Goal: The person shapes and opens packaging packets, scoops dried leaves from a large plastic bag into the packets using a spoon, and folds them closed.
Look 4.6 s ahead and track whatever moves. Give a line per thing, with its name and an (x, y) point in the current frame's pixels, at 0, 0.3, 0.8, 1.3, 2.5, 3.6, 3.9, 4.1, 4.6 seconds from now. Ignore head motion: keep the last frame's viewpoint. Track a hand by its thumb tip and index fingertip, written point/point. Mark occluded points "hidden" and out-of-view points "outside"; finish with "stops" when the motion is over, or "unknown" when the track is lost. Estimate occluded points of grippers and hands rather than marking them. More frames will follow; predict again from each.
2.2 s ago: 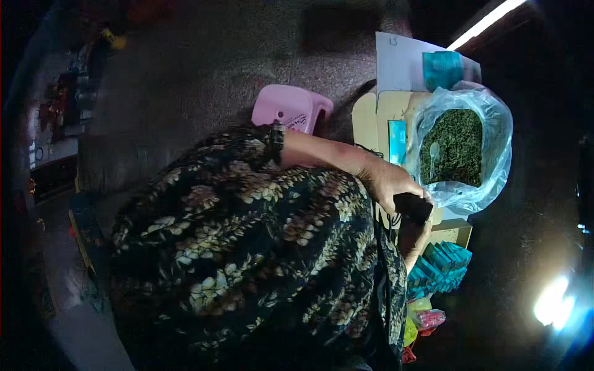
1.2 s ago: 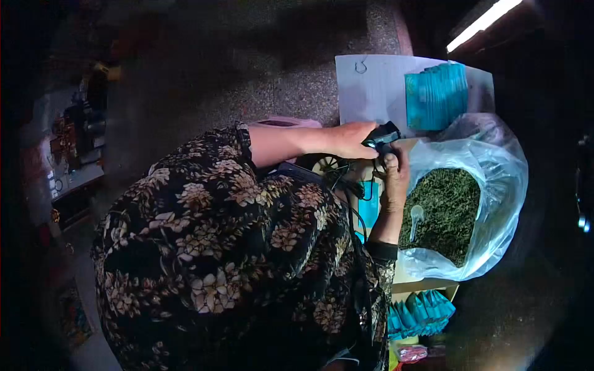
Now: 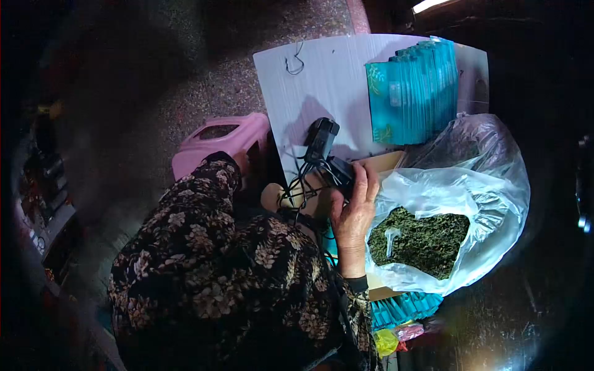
pink plastic stool: (221, 144) (228, 151) (253, 158) (249, 153) (252, 150) hidden hidden hidden hidden
black wired device: (321, 139) (321, 139) (321, 139) (321, 139) (321, 139) (321, 139) (321, 139) (321, 139) (346, 145)
black wired device: (341, 174) (346, 205) (349, 209) (348, 183) (335, 199) (393, 169) (403, 169) stops
left hand: (270, 150)/(267, 149) (270, 167)/(267, 164) (265, 178)/(262, 175) (269, 172)/(271, 165) (299, 163)/(304, 155) (331, 139)/(336, 158) (334, 150)/(331, 145) (342, 151)/(342, 146) (370, 185)/(377, 179)
right hand: (339, 190)/(358, 162) (343, 220)/(362, 195) (346, 222)/(367, 197) (348, 201)/(379, 175) (334, 215)/(365, 189) (380, 201)/(403, 190) (369, 227)/(386, 219) (363, 250)/(379, 246) (353, 256)/(364, 255)

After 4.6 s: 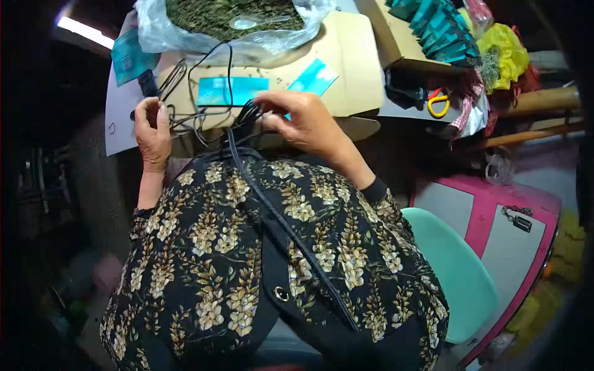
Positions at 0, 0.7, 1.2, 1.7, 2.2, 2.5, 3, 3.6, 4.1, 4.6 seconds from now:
teal foil packet: (312, 83) (312, 83) (307, 91) (310, 92) (308, 93) (309, 93) (309, 94) (307, 93) (306, 49) (237, 80)
left hand: (164, 109)/(159, 102) (139, 105)/(134, 99) (222, 98)/(221, 81) (284, 247)/(266, 99) (92, 225)/(59, 165) (117, 266)/(70, 238) (92, 191)/(44, 139) (215, 72)/(188, 18) (282, 77)/(288, 37) (240, 112)/(245, 87)
right hand: (266, 120)/(257, 100) (265, 103)/(257, 88) (322, 76)/(330, 59) (323, 87)/(334, 65) (320, 89)/(332, 64) (322, 85)/(331, 60) (320, 90)/(326, 57) (325, 81)/(335, 64) (334, 43)/(337, 35) (242, 68)/(237, 48)

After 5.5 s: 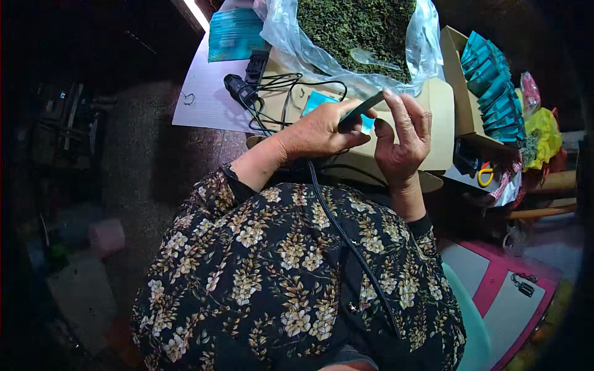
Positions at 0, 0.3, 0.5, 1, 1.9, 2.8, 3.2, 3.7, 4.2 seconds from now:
teal foil packet: (360, 109) (361, 110) (360, 110) (363, 111) (364, 110) (357, 118) (354, 117) (352, 113) (349, 125)
left hand: (365, 140)/(371, 116) (365, 142)/(371, 118) (364, 138)/(369, 114) (363, 134)/(370, 112) (361, 134)/(367, 108) (359, 135)/(366, 105) (358, 140)/(371, 108) (350, 136)/(362, 103) (358, 131)/(380, 70)
right hand: (381, 114)/(386, 90) (384, 115)/(386, 92) (384, 115)/(386, 92) (389, 110)/(394, 94) (378, 113)/(386, 102) (373, 156)/(365, 125) (355, 156)/(357, 121) (367, 147)/(375, 104) (364, 135)/(362, 131)

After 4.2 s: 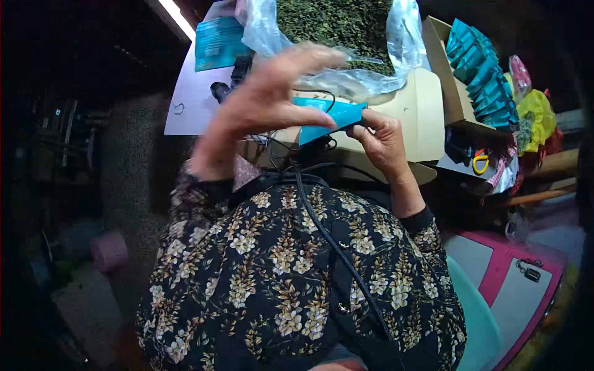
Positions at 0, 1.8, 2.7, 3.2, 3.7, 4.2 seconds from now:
teal foil packet: (332, 121) hidden (345, 109) (362, 90) (364, 96) (358, 105)

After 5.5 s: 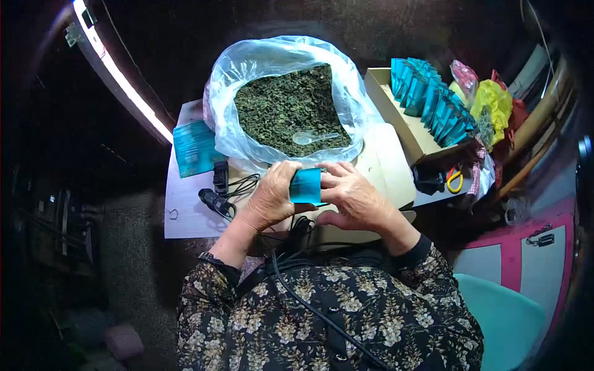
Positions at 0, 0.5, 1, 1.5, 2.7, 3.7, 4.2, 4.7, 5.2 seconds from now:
teal foil packet: (305, 185) (296, 182) (288, 180) (289, 179) (287, 177) (292, 182) (287, 178) (284, 174) (272, 173)
left hand: (315, 206)/(303, 169) (309, 208)/(296, 170) (306, 208)/(292, 170) (304, 209)/(294, 169) (302, 205)/(288, 164) (303, 205)/(295, 168) (302, 198)/(292, 164) (295, 195)/(283, 161) (285, 193)/(270, 160)
right hand: (323, 222)/(309, 204) (315, 213)/(299, 197) (317, 198)/(303, 181) (317, 190)/(307, 177) (311, 213)/(294, 192) (313, 207)/(304, 187) (311, 199)/(298, 176) (340, 138)/(335, 132) (331, 138)/(331, 134)

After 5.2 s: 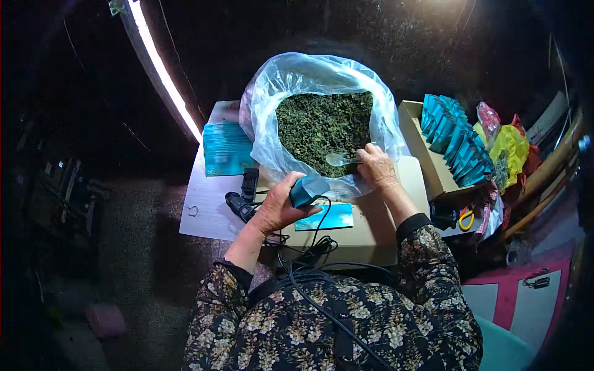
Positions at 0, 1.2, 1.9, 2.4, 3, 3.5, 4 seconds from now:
teal foil packet: (307, 190) (298, 180) (295, 177) (307, 163) (322, 152) (320, 161) (312, 154)
clear plastic spoon: (342, 160) (333, 156) (333, 140) (338, 132) (352, 147) (351, 150) (350, 152)
left hand: (317, 211)/(307, 177) (312, 199)/(300, 172) (309, 196)/(298, 169) (321, 183)/(306, 159) (329, 169)/(314, 142) (336, 175)/(320, 147) (329, 170)/(311, 145)
right hand: (362, 163)/(362, 160) (347, 146)/(345, 147) (347, 136)/(345, 135) (358, 129)/(356, 127) (370, 143)/(370, 141) (328, 143)/(326, 144) (370, 137)/(368, 138)

